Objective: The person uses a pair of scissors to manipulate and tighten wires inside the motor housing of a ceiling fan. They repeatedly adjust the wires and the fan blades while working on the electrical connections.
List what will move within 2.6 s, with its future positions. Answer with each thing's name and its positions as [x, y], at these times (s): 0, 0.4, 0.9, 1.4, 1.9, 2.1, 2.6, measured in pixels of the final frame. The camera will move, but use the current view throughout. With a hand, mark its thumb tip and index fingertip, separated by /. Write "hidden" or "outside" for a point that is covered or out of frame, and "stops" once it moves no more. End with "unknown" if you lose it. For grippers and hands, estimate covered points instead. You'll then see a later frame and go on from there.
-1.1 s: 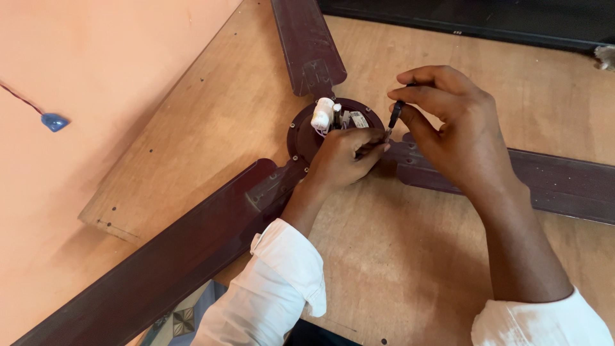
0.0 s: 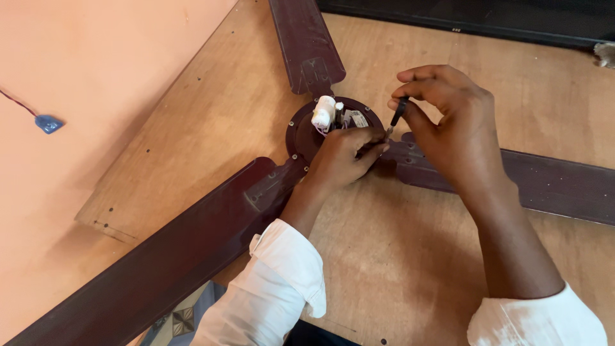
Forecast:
left hand: [387, 145]/[386, 134] [382, 147]/[385, 135] [374, 147]/[387, 137] [378, 151]/[390, 135] stops
right hand: [401, 101]/[400, 92] [419, 100]/[402, 87] [407, 102]/[394, 85] [392, 94]/[401, 81] [394, 100]/[398, 79] [396, 103]/[399, 79] [388, 100]/[395, 76]

